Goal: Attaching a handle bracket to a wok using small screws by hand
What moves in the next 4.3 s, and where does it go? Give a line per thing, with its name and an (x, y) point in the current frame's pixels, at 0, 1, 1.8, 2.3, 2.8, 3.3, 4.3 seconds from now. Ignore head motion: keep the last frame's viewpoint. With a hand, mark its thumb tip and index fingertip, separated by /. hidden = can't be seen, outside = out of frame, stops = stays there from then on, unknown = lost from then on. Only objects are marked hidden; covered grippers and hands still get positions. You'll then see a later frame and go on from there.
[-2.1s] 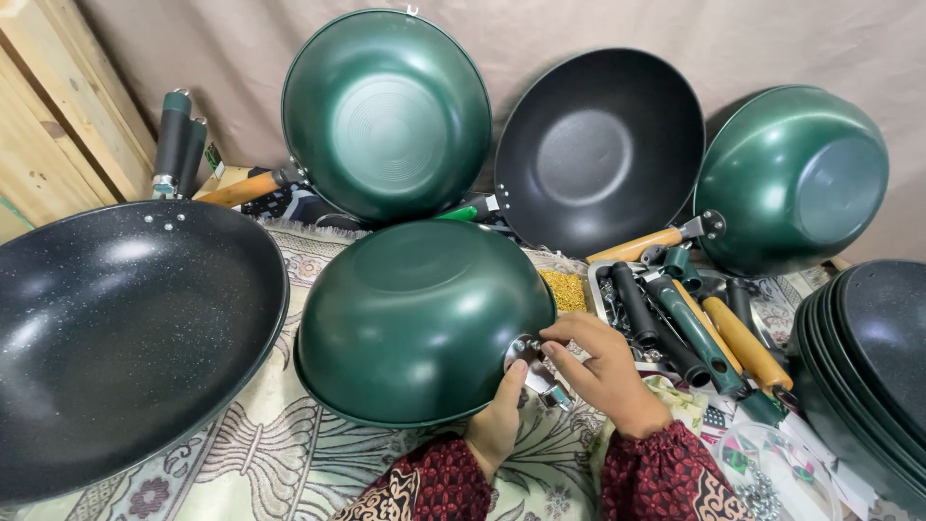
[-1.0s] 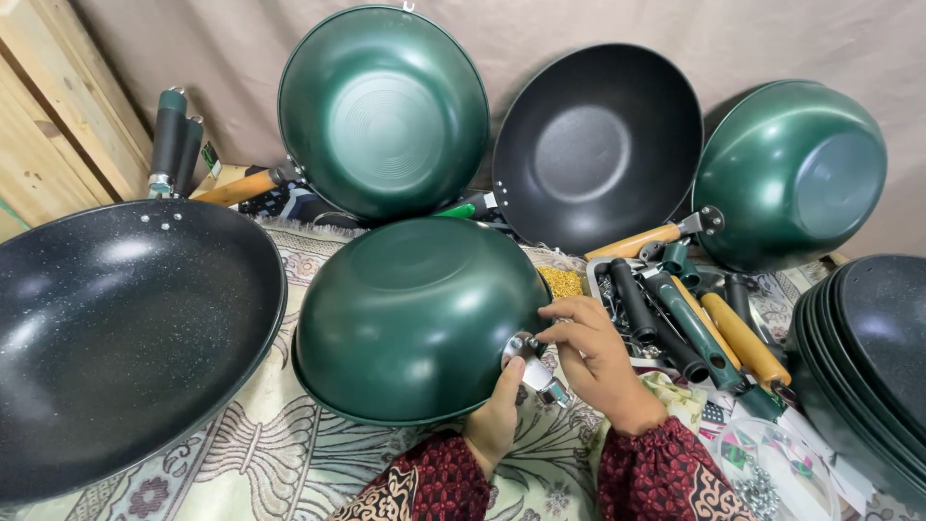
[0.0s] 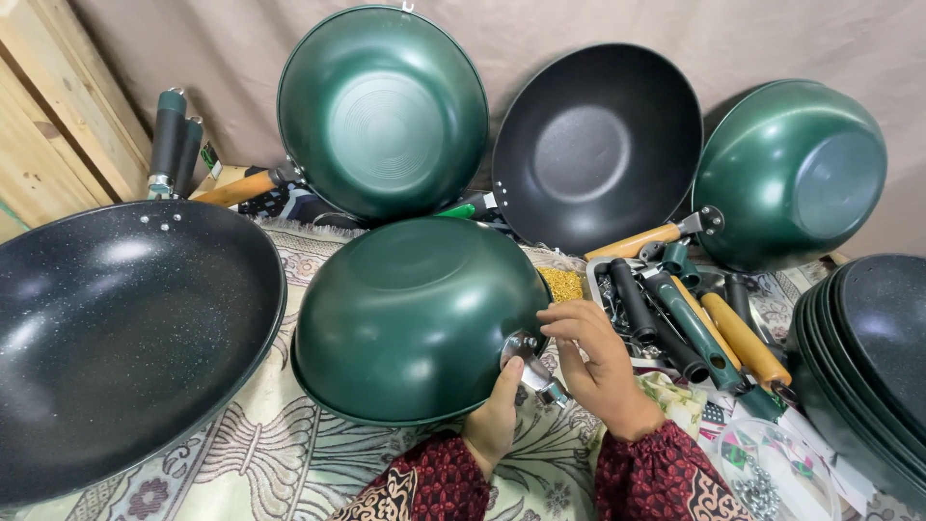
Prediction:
right hand: (562, 335)/(542, 333) (558, 347)/(537, 329) (567, 358)/(538, 327) (570, 368)/(535, 329) (580, 380)/(536, 326) (551, 342)/(534, 337) (542, 347)/(531, 340)

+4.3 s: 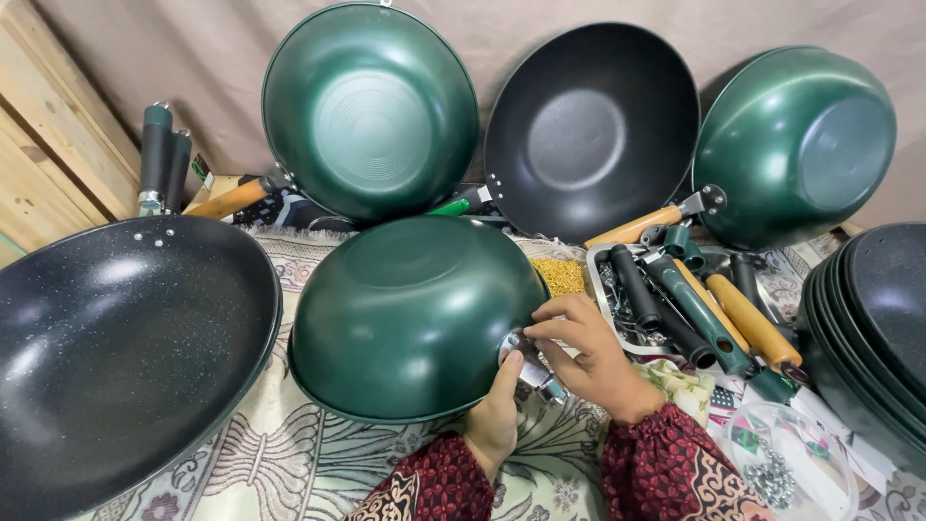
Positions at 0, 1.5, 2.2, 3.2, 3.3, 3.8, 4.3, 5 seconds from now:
dark green wok: (415, 317) (419, 318) (419, 317) (418, 317) (421, 317) (428, 322) (438, 309) (449, 294)
silver metal handle bracket: (530, 366) (529, 367) (526, 369) (520, 370) (524, 370) (541, 372) (539, 341) (563, 340)
left hand: (511, 351)/(521, 331) (514, 352)/(524, 338) (511, 355)/(527, 349) (506, 357)/(524, 345) (509, 358)/(527, 348) (530, 364)/(527, 327) (590, 479)/(581, 455) (511, 376)/(553, 310)
right hand: (539, 338)/(526, 332) (531, 340)/(529, 331) (524, 345)/(525, 336) (522, 346)/(520, 336) (531, 344)/(525, 337) (546, 342)/(541, 321) (548, 332)/(550, 300) (558, 318)/(563, 295)

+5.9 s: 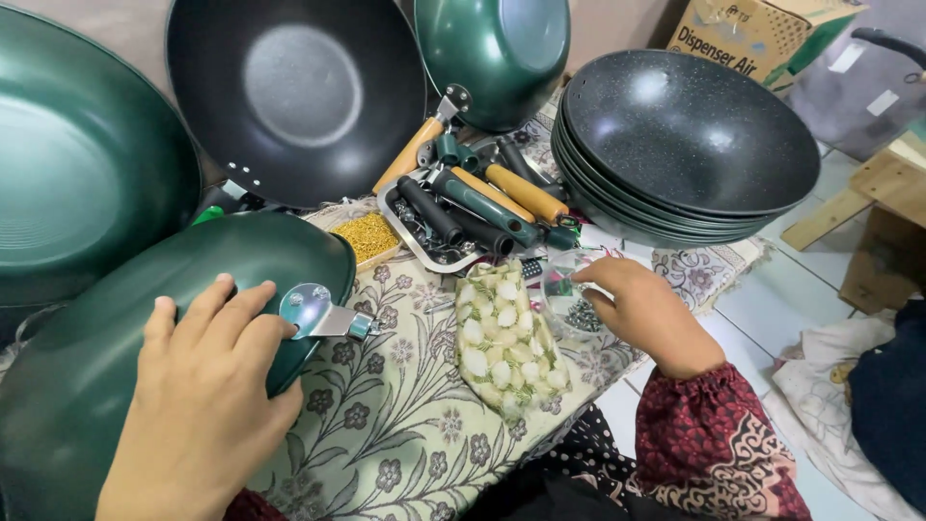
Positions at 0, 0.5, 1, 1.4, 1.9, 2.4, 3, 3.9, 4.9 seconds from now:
dark green wok: (152, 347) (150, 344) (154, 337) (151, 341) (155, 358) (146, 355) (155, 354) (170, 351) (217, 338)
silver metal handle bracket: (324, 314) (319, 314) (314, 313) (317, 314) (321, 314) (316, 307) (330, 319) (340, 317) (331, 286)
left hand: (279, 382)/(281, 334) (275, 381)/(277, 331) (269, 379)/(269, 331) (274, 381)/(276, 332) (283, 373)/(275, 338) (273, 367)/(272, 331) (291, 374)/(289, 338) (317, 373)/(297, 339) (406, 390)/(394, 372)
right hand: (589, 295)/(572, 278) (599, 295)/(574, 303) (587, 285)/(564, 290) (603, 287)/(593, 298) (556, 295)/(547, 290) (311, 347)/(330, 343) (310, 323)/(297, 289) (317, 326)/(302, 292) (341, 321)/(327, 316)

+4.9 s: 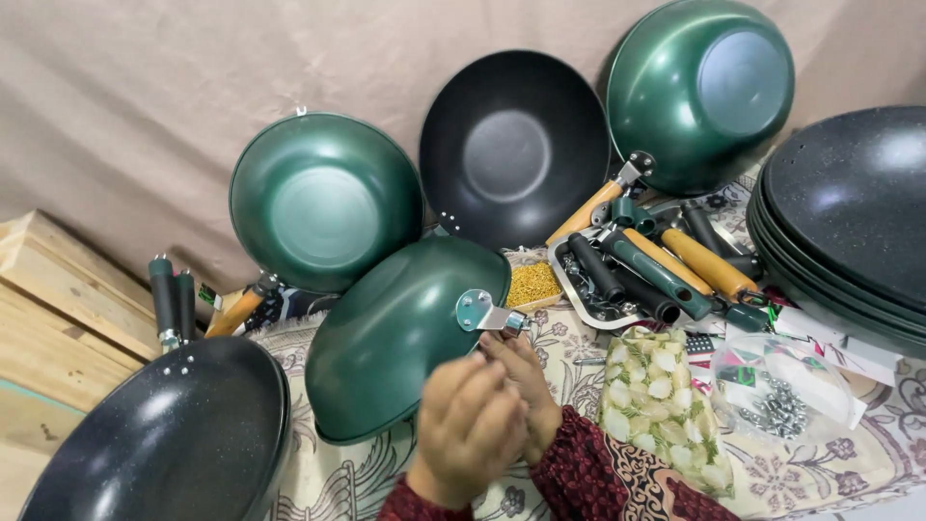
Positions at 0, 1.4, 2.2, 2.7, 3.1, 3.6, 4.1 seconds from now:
dark green wok: (402, 336) (409, 338) (411, 348) stops
silver metal handle bracket: (488, 314) (509, 310) (523, 333) (518, 338) stops
left hand: (519, 409)/(513, 391) (496, 350)/(488, 322) (496, 366)/(517, 353) (489, 371)/(507, 352) (494, 376)/(510, 356) (494, 377)/(510, 358) (497, 378)/(515, 362)
right hand: (490, 345)/(480, 338) (507, 329)/(510, 317) (708, 390)/(689, 370) (731, 418)/(721, 408) (759, 383)/(714, 377) (715, 401)/(718, 405) (784, 400)/(725, 381)

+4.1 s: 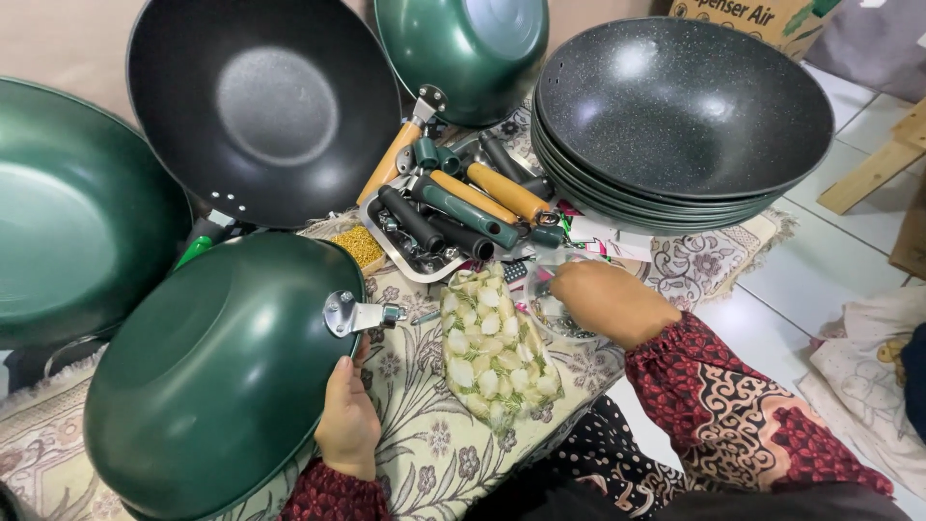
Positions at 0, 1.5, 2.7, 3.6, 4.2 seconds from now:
silver metal handle bracket: (357, 314) (362, 310) (353, 314) (356, 306) (332, 303)
left hand: (342, 361)/(358, 337) (350, 362)/(370, 339) (363, 385)/(346, 358) (344, 349)/(330, 320) (347, 346)/(316, 319)
right hand: (591, 294)/(548, 291) (556, 296)/(533, 295) (563, 296)/(559, 308) (547, 286)/(550, 282) (316, 323)/(315, 319)

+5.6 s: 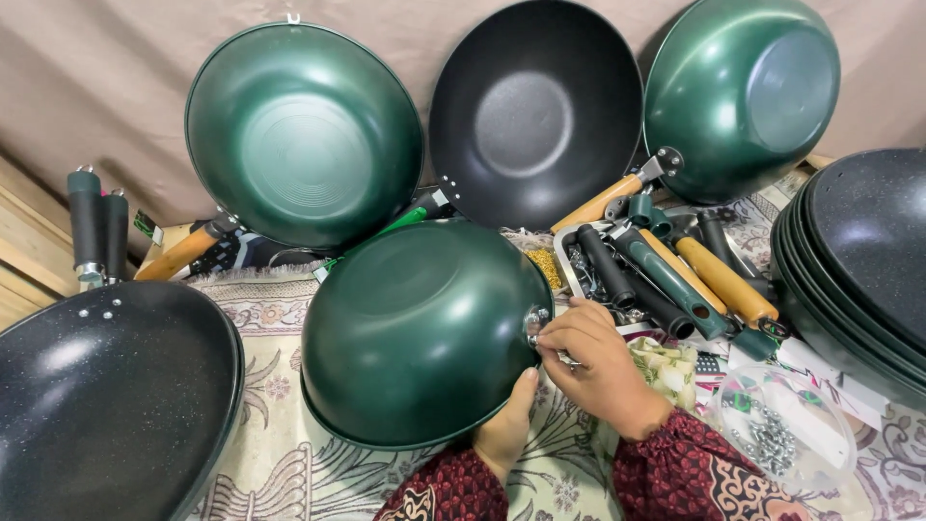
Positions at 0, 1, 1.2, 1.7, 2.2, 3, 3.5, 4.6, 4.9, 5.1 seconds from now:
dark green wok: (425, 333) (410, 358) stops
left hand: (535, 369)/(518, 330) (531, 390)/(514, 353) (537, 394)/(518, 351) (536, 387)/(519, 347) (531, 384)/(506, 346) (535, 381)/(515, 341) stops
right hand: (539, 348)/(543, 350) (530, 362)/(524, 349) (525, 366)/(533, 358) (559, 350)/(534, 346) (559, 349)/(540, 354) (557, 343)/(537, 347) (530, 353)/(530, 340) (532, 351)/(527, 347) stops

